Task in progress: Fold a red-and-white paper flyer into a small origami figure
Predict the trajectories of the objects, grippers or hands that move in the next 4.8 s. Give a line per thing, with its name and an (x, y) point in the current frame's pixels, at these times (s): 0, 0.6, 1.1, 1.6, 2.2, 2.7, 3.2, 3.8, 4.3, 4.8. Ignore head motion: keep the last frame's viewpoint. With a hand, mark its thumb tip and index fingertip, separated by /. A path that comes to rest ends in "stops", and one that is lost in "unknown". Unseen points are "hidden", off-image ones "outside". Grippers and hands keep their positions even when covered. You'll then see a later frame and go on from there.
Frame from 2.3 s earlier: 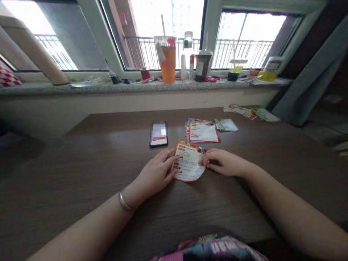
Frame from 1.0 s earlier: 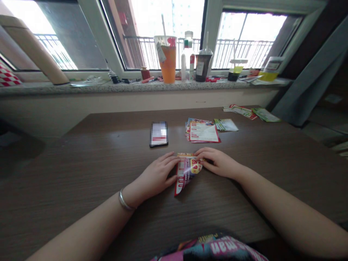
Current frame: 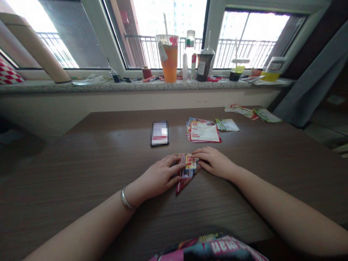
red-and-white paper flyer: (187, 169) (186, 169) (186, 167) (186, 165) (187, 161) (186, 157) (185, 156) (185, 156) (187, 157) (188, 157)
left hand: (181, 178)/(189, 165) (181, 179)/(185, 169) (181, 180)/(192, 170) (184, 192)/(194, 179) (177, 175)/(186, 172) (177, 173)/(185, 168) (179, 175)/(190, 165) (181, 180)/(187, 167) stops
right hand: (198, 163)/(190, 159) (195, 164)/(192, 161) (196, 162)/(190, 160) (195, 164)/(189, 159) (197, 166)/(191, 160) (197, 164)/(191, 158) (194, 165)/(186, 165) (198, 167)/(189, 166) (207, 163)/(201, 168) (214, 162)/(209, 168)

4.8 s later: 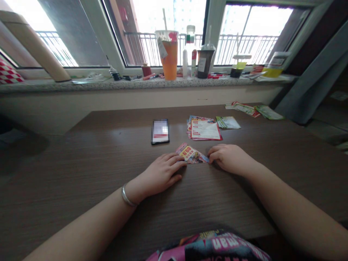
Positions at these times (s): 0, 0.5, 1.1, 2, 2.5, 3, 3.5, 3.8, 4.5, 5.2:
red-and-white paper flyer: (189, 154) (189, 155) (187, 153) (184, 152) (184, 152) (185, 153) (186, 154) (187, 154) (185, 161) (188, 159)
left hand: (182, 177)/(188, 165) (182, 177)/(188, 165) (182, 176)/(188, 165) (182, 175)/(188, 162) (177, 172)/(179, 164) (170, 169)/(170, 166) (163, 167)/(162, 170) (161, 167)/(158, 171) (174, 166)/(182, 157) (178, 173)/(187, 167)
right hand: (215, 159)/(210, 165) (220, 158)/(214, 165) (203, 164)/(194, 162) (197, 166)/(185, 163) (200, 166)/(189, 162) (202, 166)/(190, 162) (203, 166)/(191, 162) (204, 165)/(192, 161) (202, 164)/(194, 162) (197, 166)/(193, 154)

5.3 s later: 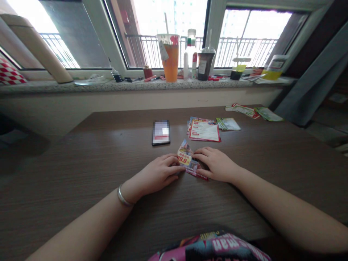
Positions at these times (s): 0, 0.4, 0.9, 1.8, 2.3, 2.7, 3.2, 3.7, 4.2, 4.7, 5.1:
red-and-white paper flyer: (188, 161) (187, 163) (185, 164) (183, 161) (185, 161) (189, 155) (189, 153) (189, 156) (188, 160) (187, 166) (188, 164)
left hand: (178, 176)/(187, 169) (177, 176)/(187, 170) (177, 177)/(186, 165) (175, 172)/(178, 149) (173, 167)/(172, 144) (172, 166)/(172, 144) (172, 166)/(181, 160) (174, 168)/(181, 162) (175, 172)/(181, 159) (179, 179)/(186, 164) (177, 174)/(186, 165)
right hand: (196, 171)/(191, 158) (199, 184)/(189, 160) (198, 177)/(192, 165) (199, 164)/(199, 163) (201, 163)/(200, 163) (203, 157)/(205, 157) (204, 157)/(199, 151) (203, 163)/(194, 157) (205, 171)/(190, 163) (199, 181)/(189, 168) (198, 180)/(190, 169)

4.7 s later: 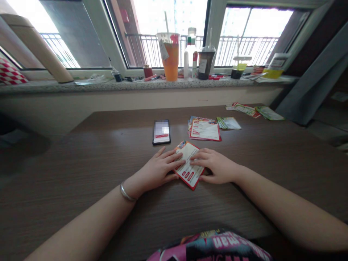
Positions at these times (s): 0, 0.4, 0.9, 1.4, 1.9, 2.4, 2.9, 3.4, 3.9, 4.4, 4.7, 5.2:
red-and-white paper flyer: (188, 165) (188, 163) (189, 157) (188, 167) (189, 170) (189, 171) (189, 170) (188, 169) (187, 169) (185, 170) (185, 170) (184, 175)
left hand: (180, 178)/(186, 163) (178, 172)/(186, 164) (179, 171)/(187, 166) (178, 172)/(184, 163) (177, 176)/(187, 166) (177, 171)/(186, 157) (181, 176)/(190, 161) (182, 176)/(191, 163) (181, 175)/(189, 165) (179, 173)/(186, 165) (178, 172)/(185, 163) (177, 163)/(180, 160)
right hand: (200, 179)/(190, 166) (199, 179)/(190, 168) (199, 168)/(196, 169) (202, 172)/(201, 175) (203, 170)/(205, 174) (201, 165)/(201, 165) (198, 159)/(199, 160) (197, 156)/(197, 157) (195, 162)/(193, 161) (196, 169)/(187, 164) (196, 167)/(185, 163) (195, 168)/(183, 165)

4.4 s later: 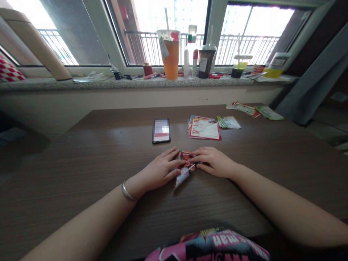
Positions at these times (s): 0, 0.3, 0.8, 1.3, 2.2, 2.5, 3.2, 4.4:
red-and-white paper flyer: (185, 167) (185, 167) (185, 173) (181, 176) (188, 164) (189, 163) (189, 165) (185, 170)
left hand: (179, 171)/(186, 163) (179, 169)/(186, 161) (177, 161)/(180, 157) (179, 160)/(177, 156) (183, 158)/(183, 154) (186, 159)/(186, 158) (185, 160)/(184, 164) (183, 157)/(181, 160)
right hand: (197, 167)/(188, 162) (197, 165)/(185, 160) (196, 166)/(184, 163) (189, 167)/(184, 168) (190, 157)/(190, 159) stops

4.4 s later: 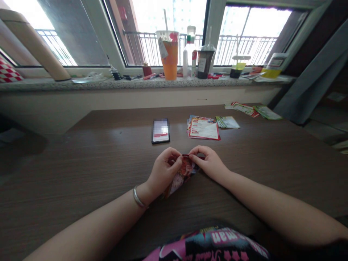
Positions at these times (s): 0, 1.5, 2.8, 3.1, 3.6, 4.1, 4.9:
red-and-white paper flyer: (184, 170) (182, 167) (181, 165) (181, 165) (180, 162) (179, 162) (182, 153)
left hand: (182, 158)/(180, 161) (174, 154)/(173, 158) (172, 155)/(171, 157) (173, 155)/(171, 157) (171, 154)/(169, 155) (171, 151)/(173, 150) (176, 166)/(183, 165)
right hand: (190, 156)/(190, 158) (188, 165)/(182, 165) (190, 167)/(188, 167) (190, 166)/(189, 167) (191, 168)/(187, 167) (191, 167)/(187, 167) (190, 166)/(186, 164)

